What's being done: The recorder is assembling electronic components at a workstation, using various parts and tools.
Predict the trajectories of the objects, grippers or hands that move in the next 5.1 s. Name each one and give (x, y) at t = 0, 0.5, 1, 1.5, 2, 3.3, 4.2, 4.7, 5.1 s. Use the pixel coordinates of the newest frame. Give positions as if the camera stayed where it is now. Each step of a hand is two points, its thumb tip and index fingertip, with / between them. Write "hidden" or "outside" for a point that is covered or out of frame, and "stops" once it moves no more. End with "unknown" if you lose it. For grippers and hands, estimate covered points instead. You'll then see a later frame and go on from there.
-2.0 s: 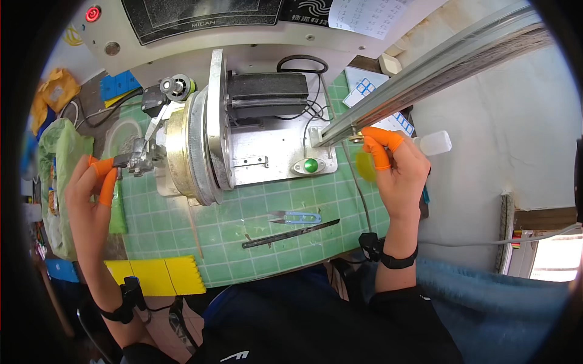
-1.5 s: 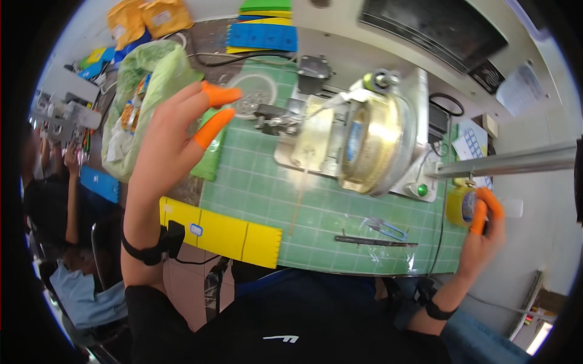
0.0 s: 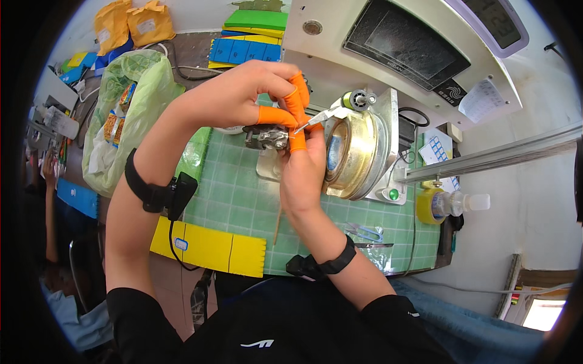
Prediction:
left hand: (286, 124)/(294, 116) (268, 238)/(270, 230) (291, 124)/(297, 119) (269, 238)/(274, 227) (264, 225)/(270, 216) (267, 223)/(272, 218) (198, 100)/(210, 89) (206, 105)/(217, 95) (209, 103)/(218, 95)
right hand: (297, 123)/(294, 116) (289, 158)/(290, 148) (296, 119)/(298, 116) (299, 237)/(290, 220) (297, 197)/(304, 166) (328, 249)/(333, 214) (435, 223)/(411, 212) (433, 222)/(415, 226) (433, 225)/(426, 231)

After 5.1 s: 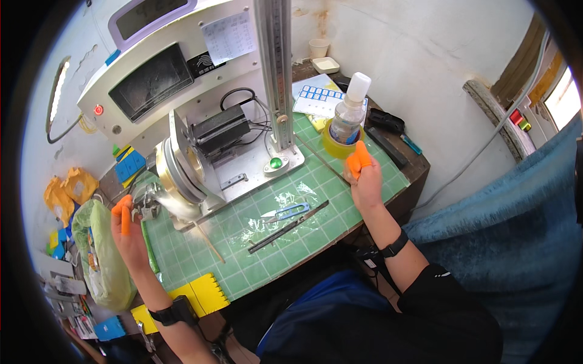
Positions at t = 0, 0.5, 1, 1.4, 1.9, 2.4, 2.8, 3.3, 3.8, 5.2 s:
right hand: (356, 151)/(353, 163) (371, 145)/(362, 159) stops

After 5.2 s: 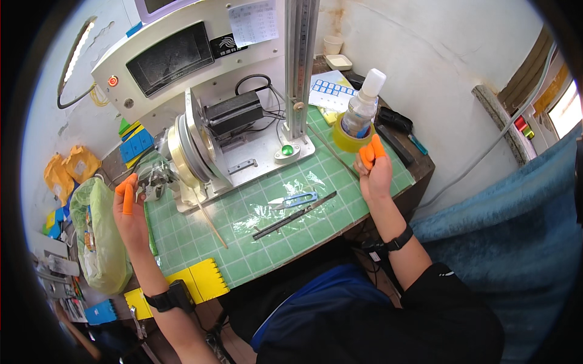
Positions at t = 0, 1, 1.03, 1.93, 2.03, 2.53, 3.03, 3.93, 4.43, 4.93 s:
blue thread snips: (294, 200) (294, 200) (294, 200) (218, 244) (206, 251) (182, 193) (178, 185) (272, 243) (274, 217) (273, 217)
left hand: (128, 191)/(129, 178) (136, 182)/(138, 169) (136, 183)/(137, 171) (159, 173)/(155, 171) (157, 173)/(154, 172) (149, 165)/(153, 164) (148, 164)/(149, 163) (139, 224)/(137, 208) (138, 301)/(136, 295) (144, 224)/(133, 192)
right hand: (377, 140)/(372, 157) (321, 180)/(326, 180) (315, 185)/(317, 181) (243, 240)/(237, 231) (204, 251)/(203, 241) (189, 174)/(161, 199) (186, 170)/(165, 183) (265, 242)/(264, 254) (267, 235)/(261, 221) (227, 248)/(212, 224)

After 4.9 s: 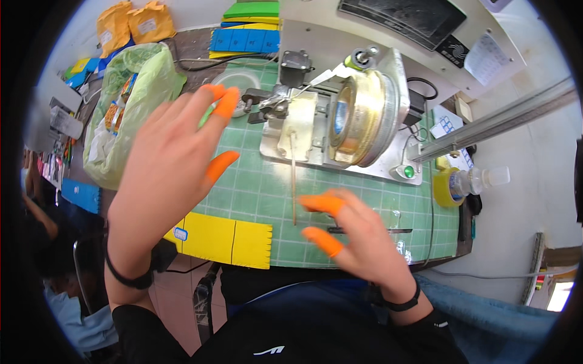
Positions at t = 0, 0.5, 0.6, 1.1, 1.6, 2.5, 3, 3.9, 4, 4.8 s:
small white glue bottle: (496, 177) (496, 177) (496, 177) (496, 177) (496, 177) (496, 177) (496, 177) (494, 116) (458, 100) (390, 86)
left hand: (220, 149)/(232, 100) (253, 118)/(278, 73) (252, 117)/(275, 75) (254, 125)/(270, 110) (261, 118)/(264, 109) (276, 107)/(281, 93) (279, 127)/(274, 120) (291, 134)/(286, 125) (292, 135)/(285, 124) unknown
right hand: (314, 235)/(313, 201) (278, 114)/(280, 94) (277, 116)/(280, 99) (269, 116)/(275, 100) (272, 117)/(277, 102) (275, 119)/(280, 104) (300, 212)/(292, 212) (544, 144)/(496, 83) (518, 113)/(465, 63) (410, 80)/(405, 65)

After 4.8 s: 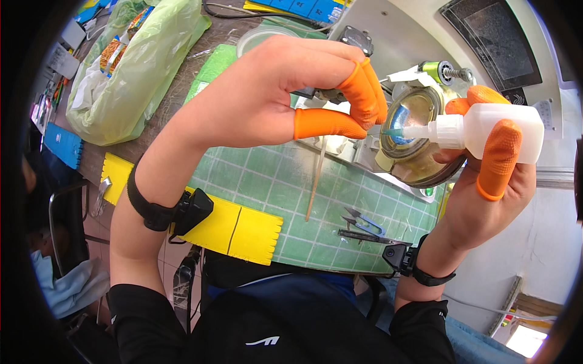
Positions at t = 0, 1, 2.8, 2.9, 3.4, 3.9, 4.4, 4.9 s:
long black tweezers: (374, 239) (374, 239) (374, 239) (374, 239) (374, 239) (374, 239) (372, 257) (561, 239)
small white glue bottle: (492, 133) (522, 225) (396, 293) (408, 297) (521, 222) (502, 219) stops
right hand: (505, 133)/(487, 103) (523, 220)/(521, 213) (395, 293)/(399, 290) (406, 295)/(413, 292) (517, 218)/(518, 210) (421, 275)/(431, 263) (381, 267)/(382, 253) (540, 243)/(547, 208)

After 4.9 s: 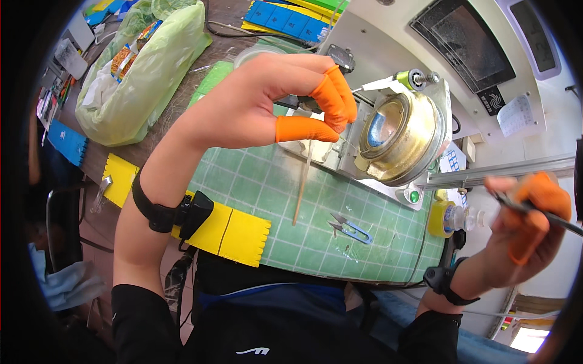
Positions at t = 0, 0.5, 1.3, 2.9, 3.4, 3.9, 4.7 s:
long black tweezers: (545, 215) (447, 162) (429, 165) (360, 242) stops
left hand: (328, 138)/(327, 126) (325, 139)/(326, 124) (324, 141)/(327, 124) (358, 133)/(380, 131) unknown
right hand: (519, 220)/(526, 190) (373, 154)/(392, 123) (364, 156)/(375, 128) (457, 183)/(468, 183) (449, 235)/(464, 220) (302, 344)/(307, 312) (291, 342)/(298, 340)

